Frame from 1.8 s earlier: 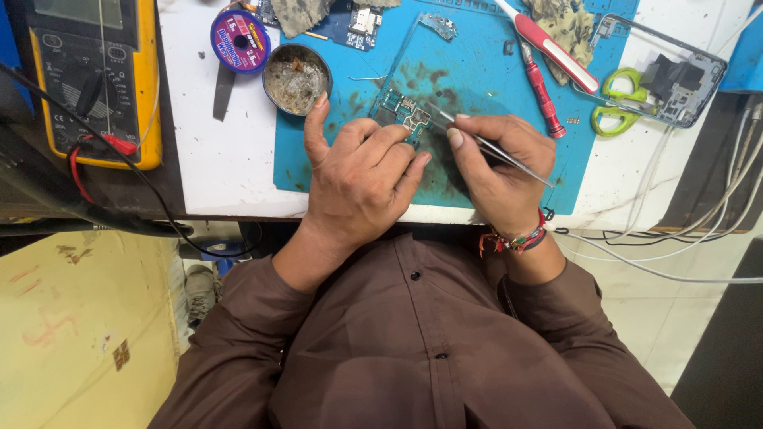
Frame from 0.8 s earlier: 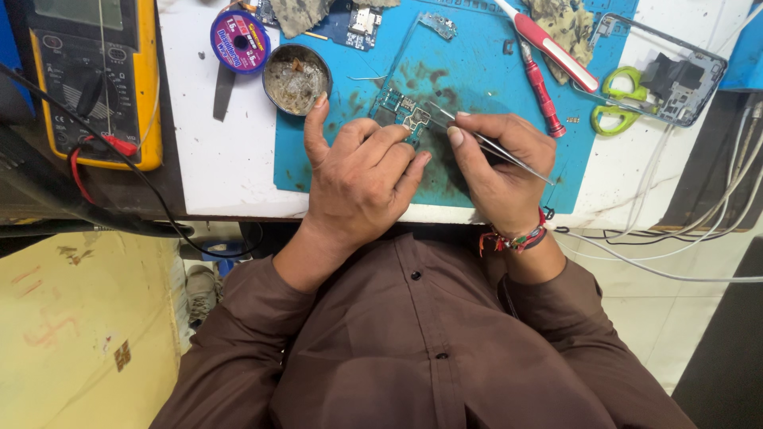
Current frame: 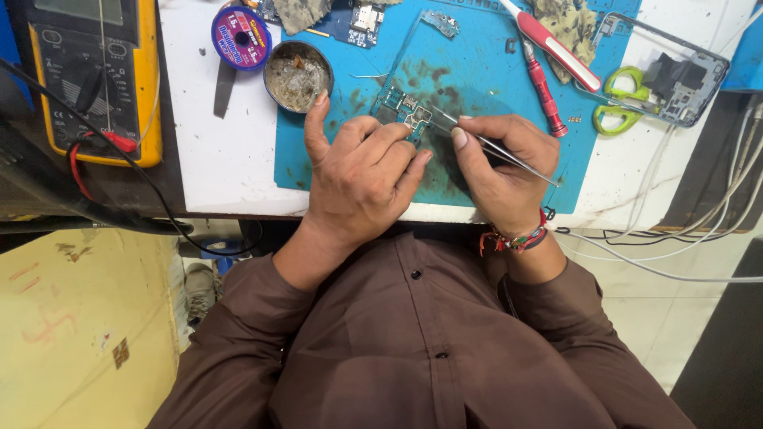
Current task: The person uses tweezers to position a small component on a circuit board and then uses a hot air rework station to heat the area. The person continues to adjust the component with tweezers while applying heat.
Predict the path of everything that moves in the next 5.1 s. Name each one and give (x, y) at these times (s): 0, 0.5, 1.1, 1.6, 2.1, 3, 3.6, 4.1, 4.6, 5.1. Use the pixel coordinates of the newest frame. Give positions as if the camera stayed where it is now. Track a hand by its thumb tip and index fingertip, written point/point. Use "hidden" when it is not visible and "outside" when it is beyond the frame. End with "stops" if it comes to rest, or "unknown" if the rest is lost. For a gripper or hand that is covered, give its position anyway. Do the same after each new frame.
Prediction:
left hand: (426, 153)/(410, 154) (426, 154)/(410, 155) (428, 155)/(411, 154) (427, 154)/(411, 155) (427, 155)/(409, 157) (340, 142)/(349, 117) (363, 147)/(351, 125) (406, 153)/(402, 132) (412, 156)/(406, 137) (412, 157)/(403, 136)
right hand: (462, 131)/(467, 122) (462, 130)/(469, 120) (459, 132)/(466, 122) (459, 132)/(466, 122) (456, 135)/(463, 125) (474, 126)/(484, 106) stops

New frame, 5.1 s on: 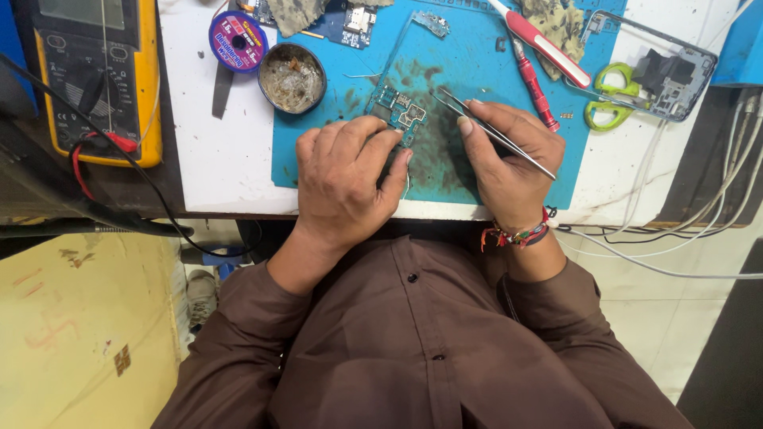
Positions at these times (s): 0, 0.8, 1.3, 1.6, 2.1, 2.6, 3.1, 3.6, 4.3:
metal tweezers: (496, 135) (495, 140) (495, 141) (494, 140) (496, 139) (497, 141) (500, 142) (495, 143) (531, 111)
left hand: (406, 155)/(397, 134) (448, 168)/(418, 112) (446, 170)/(414, 115) (439, 162)/(411, 121) (435, 154)/(409, 120) (453, 172)/(428, 104) (447, 160)/(412, 111) (443, 157)/(414, 108) (431, 146)/(416, 120)
right hand: (467, 121)/(474, 103) (466, 125)/(474, 112) (466, 126)/(474, 113) (466, 125)/(472, 113) (470, 124)/(474, 114) (469, 123)/(476, 115) (470, 124)/(479, 118) (469, 126)/(476, 118) (558, 116)/(549, 119)

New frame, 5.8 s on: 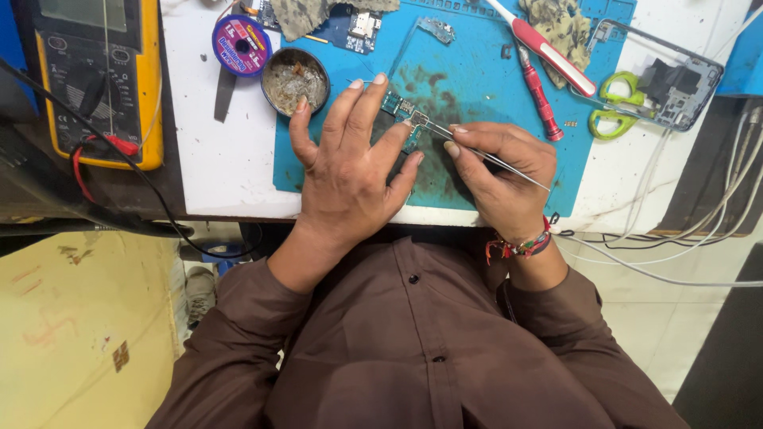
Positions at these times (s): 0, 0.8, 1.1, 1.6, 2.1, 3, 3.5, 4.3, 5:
metal tweezers: (483, 154) (483, 153) (497, 151) (506, 140) (531, 153) (516, 158) (436, 200) (436, 216) (465, 129)
green phone circuit board: (405, 116) (406, 116) (407, 118) (407, 125) (422, 167) (422, 167) (422, 167) (422, 167) (425, 124)
black and yellow hot air gun: hidden hidden hidden hidden hidden hidden (409, 153) (348, 179) (331, 26)
left hand: (419, 155)/(402, 128) (412, 154)/(403, 131) (414, 157)/(399, 132) (410, 153)/(402, 117) (335, 198)/(293, 174) (62, 137)/outside (362, 226)/(329, 187) (287, 275)/(240, 159) outside
right hand: (454, 147)/(459, 132) (454, 146)/(457, 131) (466, 141)/(475, 123) (481, 132)/(490, 110) (516, 142)/(526, 110) (504, 147)/(505, 114) (415, 208)/(420, 221) (377, 227)/(405, 227) (416, 159)/(448, 114)

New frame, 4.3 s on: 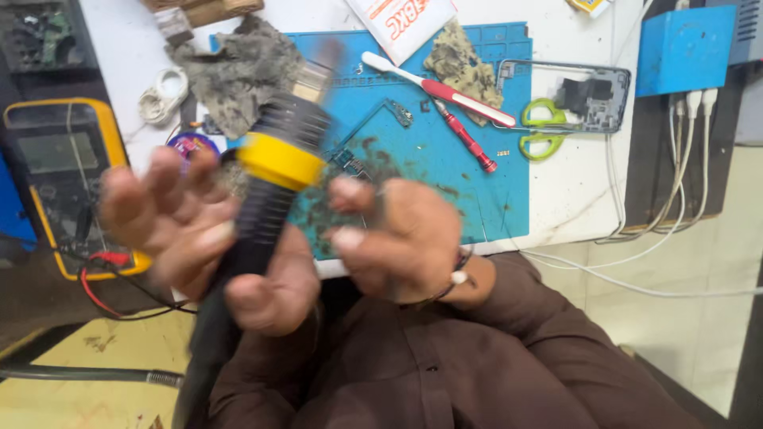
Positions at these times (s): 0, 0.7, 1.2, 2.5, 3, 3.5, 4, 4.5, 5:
metal tweezers: (377, 209) (412, 124) (466, 144) (438, 166) stops
green phone circuit board: (349, 164) (374, 125) (369, 141) stops
black and yellow hot air gun: (272, 185) (238, 47) (282, 87) (294, 83) stops
left hand: (220, 281)/(163, 181) outside/(163, 17) (263, 7)/(280, 65) (287, 3)/(300, 65) (287, 7)/(300, 62) (290, 9)/(309, 48) (286, 9)/(308, 55) (290, 10)/(303, 58) (292, 14)/(307, 59)
right hand: (327, 229)/(339, 222) (373, 160)/(391, 111) (463, 147)/(462, 100) (410, 154)/(420, 143) stops

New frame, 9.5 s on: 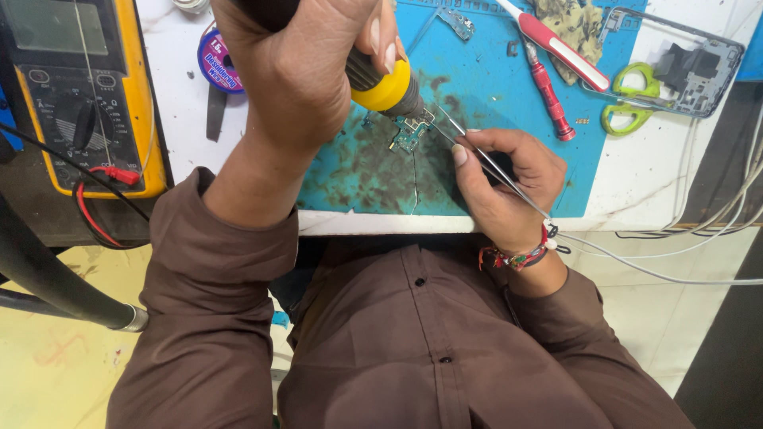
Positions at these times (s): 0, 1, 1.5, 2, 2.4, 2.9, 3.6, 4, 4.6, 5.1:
left hand: outside/(373, 40) outside/(371, 34) outside/(374, 42) outside/(369, 41) outside/(372, 35) outside/(387, 31) outside/(383, 27) stops

